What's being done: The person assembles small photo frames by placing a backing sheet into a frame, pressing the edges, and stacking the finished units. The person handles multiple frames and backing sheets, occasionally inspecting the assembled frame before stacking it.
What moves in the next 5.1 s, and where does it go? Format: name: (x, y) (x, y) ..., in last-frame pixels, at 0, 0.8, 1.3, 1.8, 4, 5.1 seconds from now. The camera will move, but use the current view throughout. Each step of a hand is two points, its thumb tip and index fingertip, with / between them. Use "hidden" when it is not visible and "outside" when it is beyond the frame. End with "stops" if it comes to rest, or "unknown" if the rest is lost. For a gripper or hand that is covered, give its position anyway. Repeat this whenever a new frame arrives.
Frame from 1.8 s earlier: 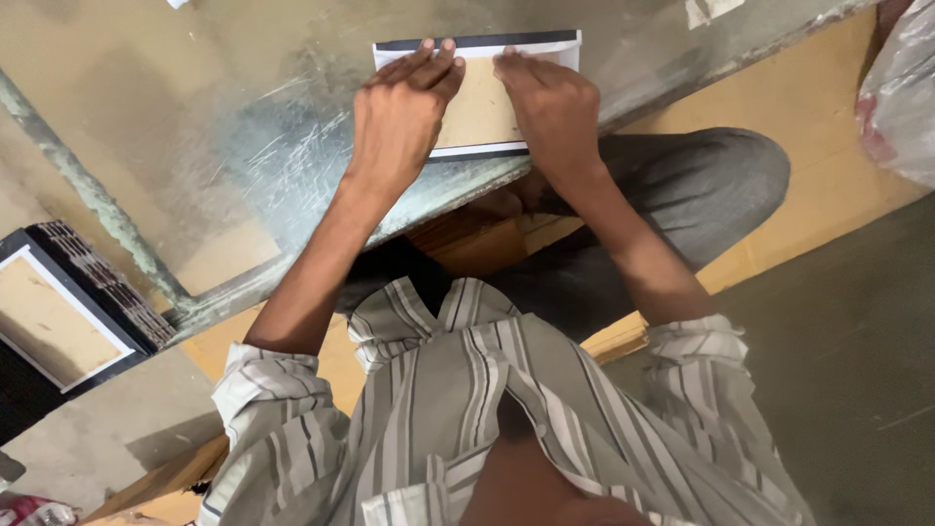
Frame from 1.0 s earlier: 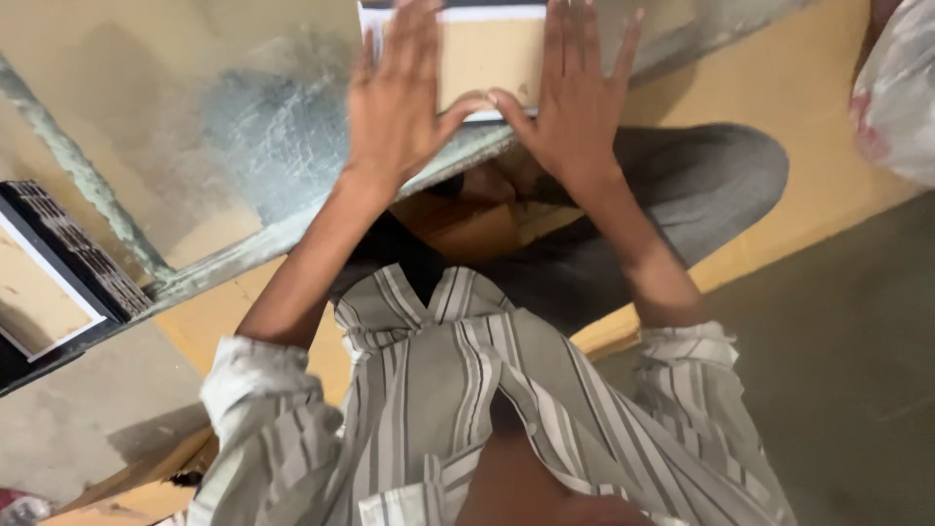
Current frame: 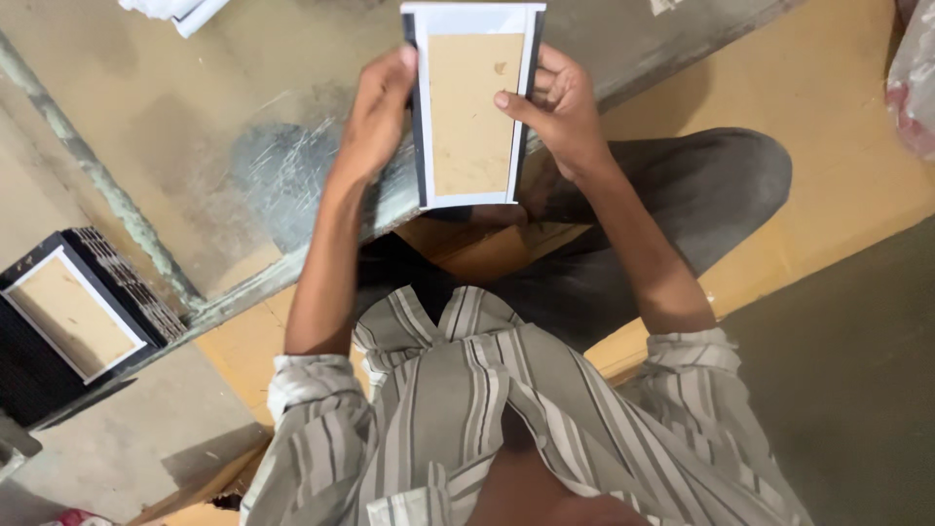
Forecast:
small photo frame with black floral clock print: (470, 108) (479, 134) (477, 136) (460, 142) (443, 132) (475, 86)
left hand: (416, 57)/(440, 74) (433, 55)/(450, 69) (431, 87)/(445, 63) (409, 74)/(419, 56) unknown
right hand: (500, 97)/(506, 46) (535, 44)/(523, 50) (522, 61)/(520, 59) (495, 73)/(497, 60) (442, 181)/(498, 40) (535, 35)/(503, 48)

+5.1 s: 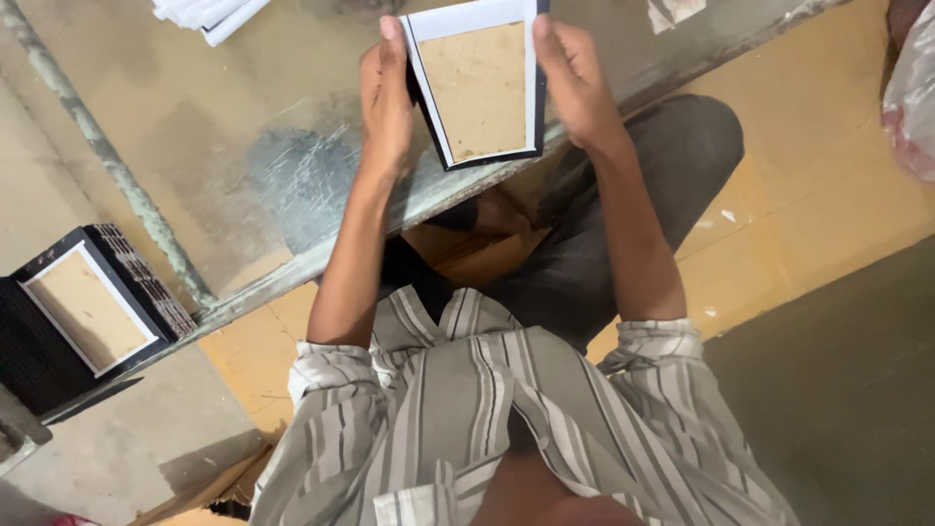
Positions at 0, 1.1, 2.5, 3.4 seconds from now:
small photo frame with black floral clock print: (475, 88) (460, 105) (447, 133) (424, 157)
left hand: (392, 27)/(443, 45) (416, 74)/(428, 48) (401, 84)/(411, 88) (400, 125)/(401, 75)
right hand: (533, 37)/(501, 50) (525, 46)/(503, 37) (491, 81)/(467, 56) (458, 99)/(458, 89)

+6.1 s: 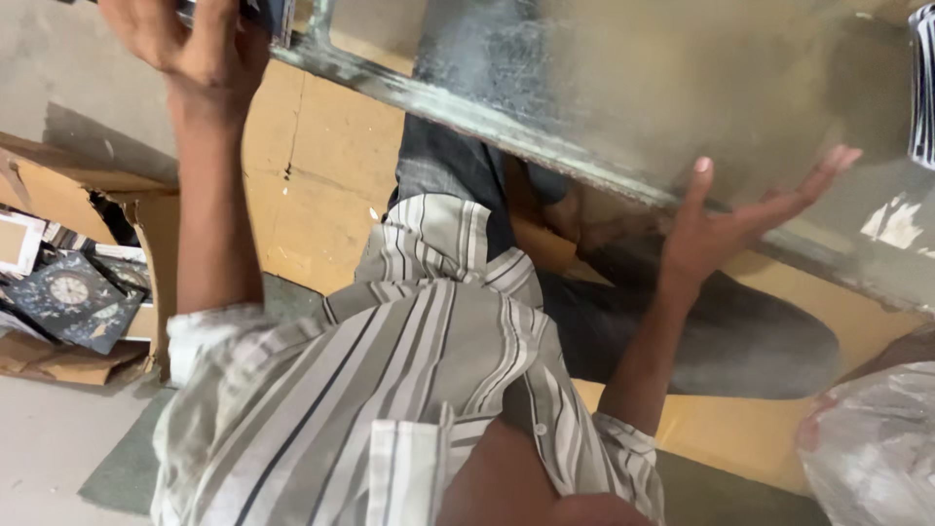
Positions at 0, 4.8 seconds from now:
small photo frame with black floral clock print: (266, 18) (384, 38)
right hand: (705, 164)/(829, 170) outside

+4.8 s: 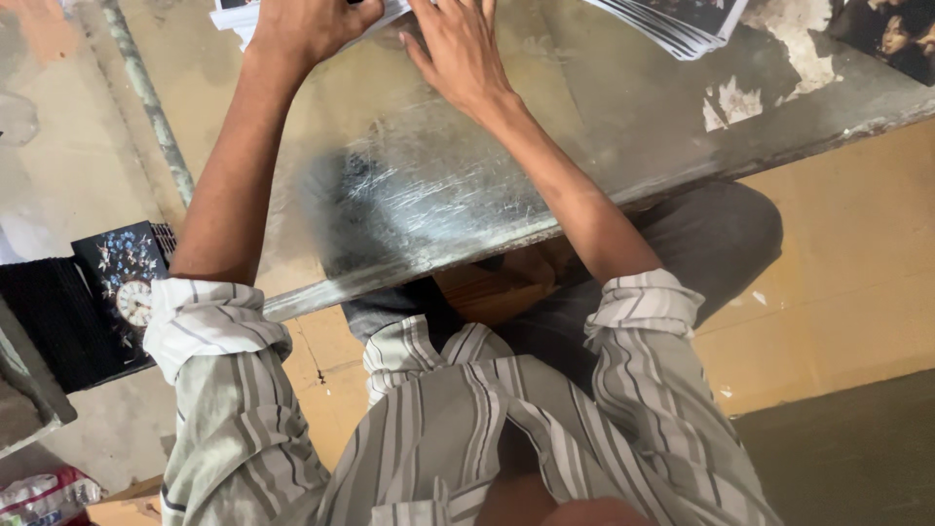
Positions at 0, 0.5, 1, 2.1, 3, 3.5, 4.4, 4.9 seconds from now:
small photo frame with stained tan backing: hidden hidden (381, 90) (477, 155) (471, 146) (459, 142) (483, 150) (480, 141)
right hand: (407, 36)/outside (413, 40)/outside (457, 88)/(450, 47) (504, 121)/(515, 115) (497, 143)/(559, 88) (470, 172)/(548, 71) (515, 133)/(515, 94) (519, 115)/(508, 86)

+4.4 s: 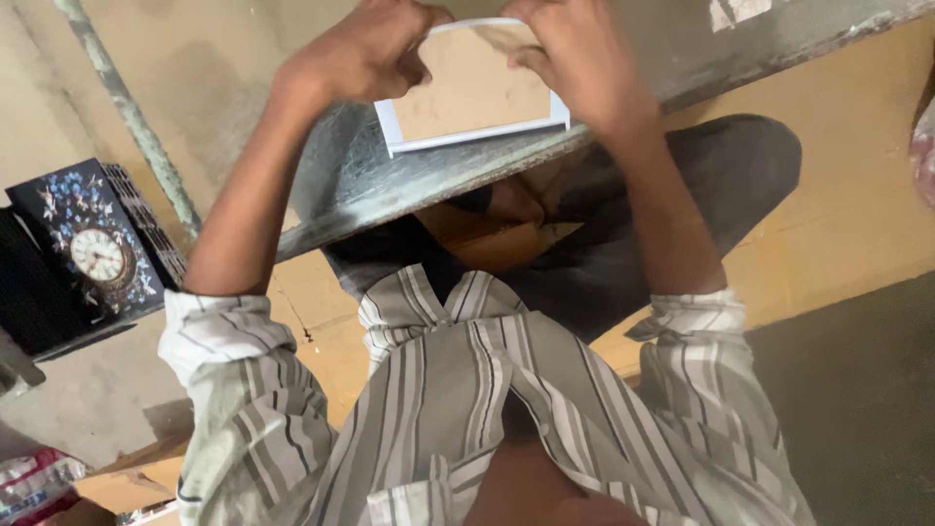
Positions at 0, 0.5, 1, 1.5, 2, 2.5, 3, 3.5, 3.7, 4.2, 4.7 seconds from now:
small photo frame with stained tan backing: (472, 85) (467, 75) (465, 67) (458, 75) (477, 67) (466, 92) (467, 96) (487, 104) (471, 114) (471, 126) (468, 124)
left hand: (418, 85)/(444, 47) (414, 77)/(439, 16) (331, 78)/(348, 45) (444, 1)/(410, 1) (429, 27)/(445, 56) outside/(437, 10) (421, 0)/(438, 12) (431, 30)/(438, 15) (427, 46)/(433, 7) (451, 69)/(456, 42) (443, 74)/(448, 54)
right hand: (509, 64)/(509, 14) (512, 41)/(499, 5) (487, 87)/(546, 17) (457, 138)/outside (538, 11)/(519, 17) outside/(504, 17) (514, 14)/(503, 22) (519, 26)/(518, 13) (512, 41)/(518, 34) (473, 108)/(479, 28) (472, 105)/(470, 49)

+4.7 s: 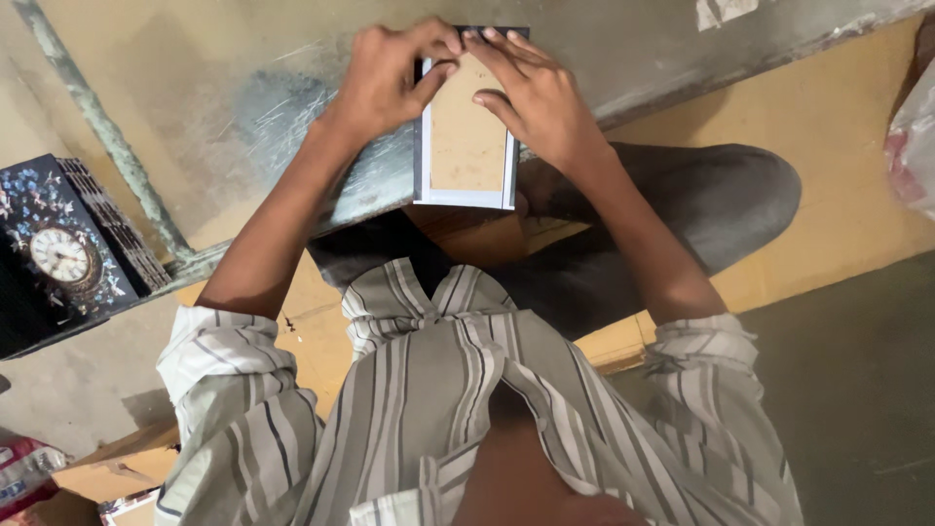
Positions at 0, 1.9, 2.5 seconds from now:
small photo frame with stained tan backing: (469, 120) (465, 15) (495, 65)
left hand: (444, 68)/(450, 47) outside outside/(439, 14)
right hand: (474, 100)/(472, 42) (548, 34)/outside outside

